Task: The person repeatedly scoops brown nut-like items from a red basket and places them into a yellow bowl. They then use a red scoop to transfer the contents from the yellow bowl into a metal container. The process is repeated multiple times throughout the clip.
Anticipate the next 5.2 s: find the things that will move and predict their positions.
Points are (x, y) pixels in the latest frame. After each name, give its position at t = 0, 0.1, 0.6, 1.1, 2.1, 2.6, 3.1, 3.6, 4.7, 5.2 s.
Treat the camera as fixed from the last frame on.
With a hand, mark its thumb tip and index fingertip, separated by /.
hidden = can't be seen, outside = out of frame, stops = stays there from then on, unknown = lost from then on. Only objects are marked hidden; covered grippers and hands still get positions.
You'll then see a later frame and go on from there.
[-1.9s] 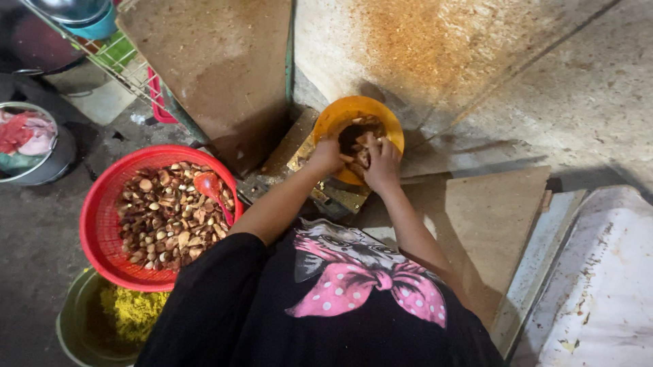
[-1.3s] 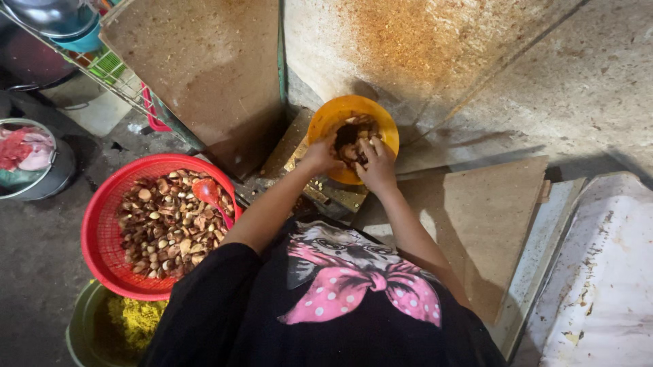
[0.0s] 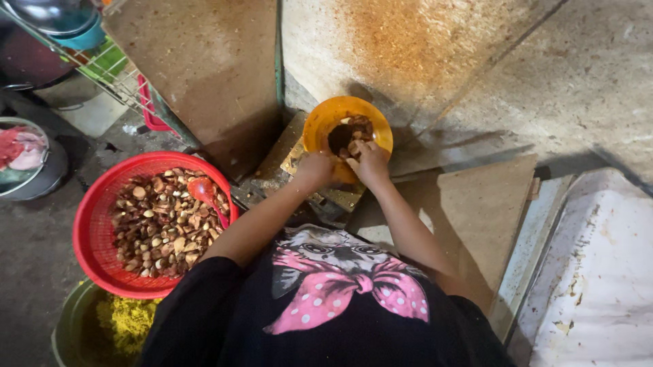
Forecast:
handful of brown nut-like pieces: (356, 139) (354, 135) (349, 131) (351, 126) hidden hidden hidden hidden hidden hidden
handful of brown nut-like pieces: hidden hidden hidden hidden hidden hidden hidden hidden (163, 207) (184, 190)
left hand: (335, 179)/(329, 169) (335, 179)/(334, 173) (329, 176)/(329, 174) (332, 191)/(346, 167) outside outside (67, 254)/(39, 242) (179, 258)/(159, 219) (177, 230)/(149, 197) (201, 222)/(173, 183)
right hand: (350, 162)/(356, 144) (347, 160)/(351, 140) (351, 143)/(343, 131) (346, 136)/(348, 117) (354, 154)/(353, 139) (331, 156)/(329, 148) (214, 205)/(224, 183) (189, 215)/(205, 217) (154, 208)/(169, 203) (169, 193)/(180, 186)

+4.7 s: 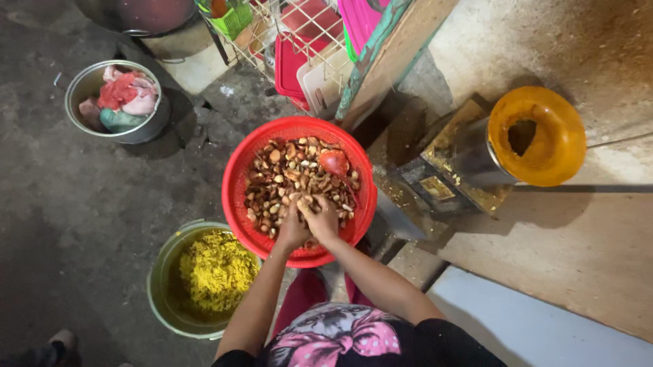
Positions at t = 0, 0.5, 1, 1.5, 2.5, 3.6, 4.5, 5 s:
handful of brown nut-like pieces: (307, 205) (354, 201) (484, 207) (643, 199) (620, 200) (609, 196) (609, 198) (598, 185)
left hand: (320, 233)/(296, 193) (363, 237)/(338, 188) (482, 237)/(470, 184) (621, 228)/(636, 177) (590, 220)/(591, 192) (559, 199)/(555, 171) (561, 202)/(561, 172) (542, 196)/(542, 184)
right hand: (300, 205)/(310, 199) (348, 206)/(353, 197) (479, 211)/(487, 195) (644, 201)/(649, 186) (624, 203)/(650, 187) (625, 199)/(646, 186) (601, 224)/(636, 191) (591, 214)/(615, 188)

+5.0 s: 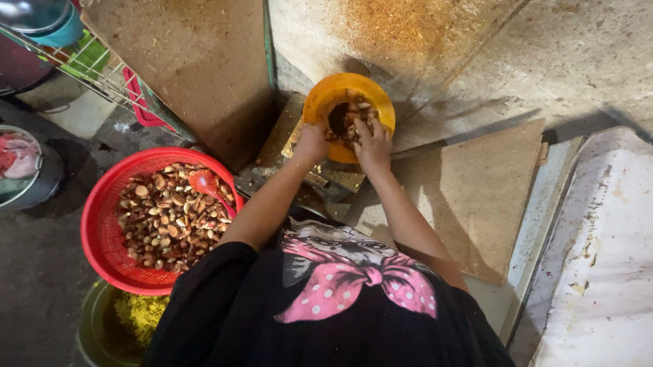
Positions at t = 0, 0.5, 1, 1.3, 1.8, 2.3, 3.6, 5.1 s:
handful of brown nut-like pieces: (354, 122) (353, 127) (353, 122) (354, 121) (358, 117) (355, 117) (373, 108) (369, 113)
left hand: (326, 142)/(324, 132) (329, 137)/(323, 132) (321, 132)/(318, 123) (320, 133)/(319, 124) (329, 135)/(325, 136) (333, 103)/(335, 114) (284, 147)/(279, 126) (337, 157)/(350, 136)
right hand: (355, 146)/(358, 121) (357, 153)/(355, 124) (353, 147)/(355, 122) (354, 147)/(353, 124) (356, 149)/(353, 124) (360, 146)/(358, 121) (358, 131)/(371, 109) (363, 137)/(371, 116)

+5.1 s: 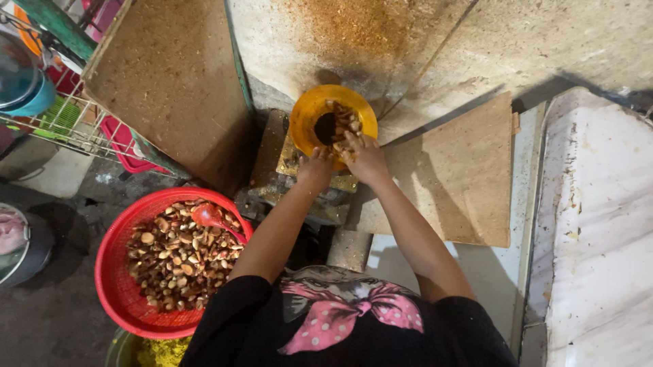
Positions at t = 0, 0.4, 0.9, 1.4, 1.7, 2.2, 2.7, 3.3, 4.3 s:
left hand: (323, 178)/(331, 154) (322, 179)/(332, 155) (320, 185)/(331, 157) (326, 197)/(335, 151) (326, 202)/(335, 159) (329, 205)/(329, 160) (330, 205)/(329, 161) (332, 206)/(331, 164) (337, 194)/(335, 159)
right hand: (344, 154)/(348, 132) (344, 155)/(347, 138) (342, 152)/(344, 143) (347, 165)/(339, 147) (347, 166)/(337, 150) (345, 148)/(362, 116) (332, 158)/(345, 123) (347, 126)/(348, 112) (352, 127)/(347, 116)

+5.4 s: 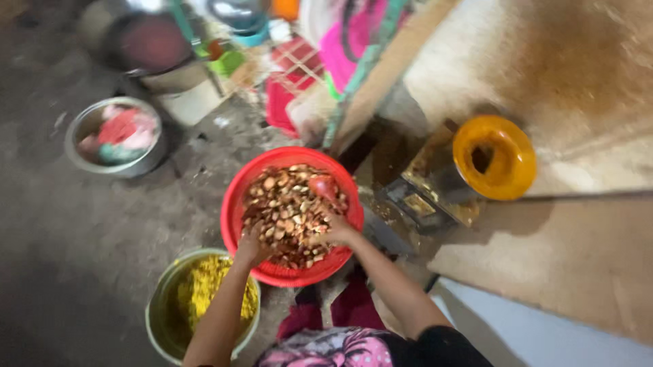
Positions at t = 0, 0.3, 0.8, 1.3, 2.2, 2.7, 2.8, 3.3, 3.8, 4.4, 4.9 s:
handful of brown nut-like pieces: hidden hidden (284, 221) (308, 211) (458, 178) (556, 166) (550, 166) (538, 169) (548, 173) (553, 177) (546, 181)
left hand: (282, 244)/(261, 214) (275, 242)/(263, 201) (289, 243)/(279, 202) (321, 237)/(304, 201) (473, 214)/(458, 160) (562, 202)/(555, 151) (558, 201)/(550, 151) (540, 193)/(529, 160) (524, 190)/(510, 161) (518, 186)/(504, 158) (511, 188)/(507, 152)
right hand: (315, 239)/(323, 203) (302, 227)/(298, 192) (291, 232)/(292, 202) (308, 200)/(311, 201) (463, 167)/(452, 168) (569, 155)/(558, 152) (562, 155)/(553, 153) (565, 164)/(562, 160) (549, 180)/(562, 164) (555, 187)/(569, 169) (559, 195)/(574, 173)

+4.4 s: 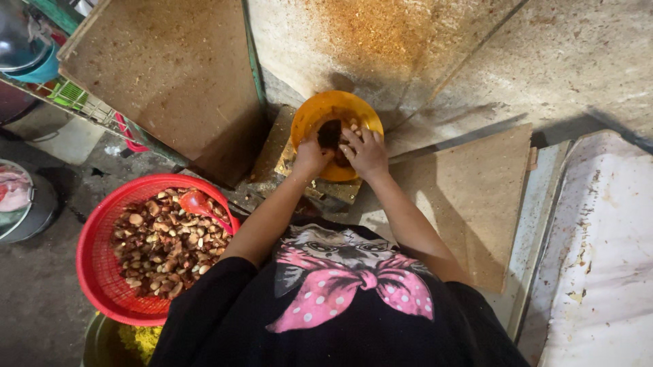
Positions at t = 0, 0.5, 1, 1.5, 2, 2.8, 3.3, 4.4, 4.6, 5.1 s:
handful of brown nut-like pieces: (347, 140) (344, 145) (345, 143) (348, 136) (352, 133) (352, 135) (354, 130) (358, 124) stops
left hand: (333, 153)/(316, 133) (331, 156)/(318, 128) (332, 150)/(317, 127) (329, 155)/(321, 134) (334, 150)/(324, 137) (328, 164)/(327, 138) (324, 171)/(330, 153) (320, 181)/(335, 142) stops
right hand: (342, 148)/(345, 131) (346, 154)/(346, 133) (350, 161)/(350, 134) (342, 153)/(349, 129) (346, 156)/(350, 127) (359, 154)/(347, 130) (351, 154)/(351, 123) (353, 148)/(350, 125) (347, 133)/(346, 123) (335, 136)/(344, 124)

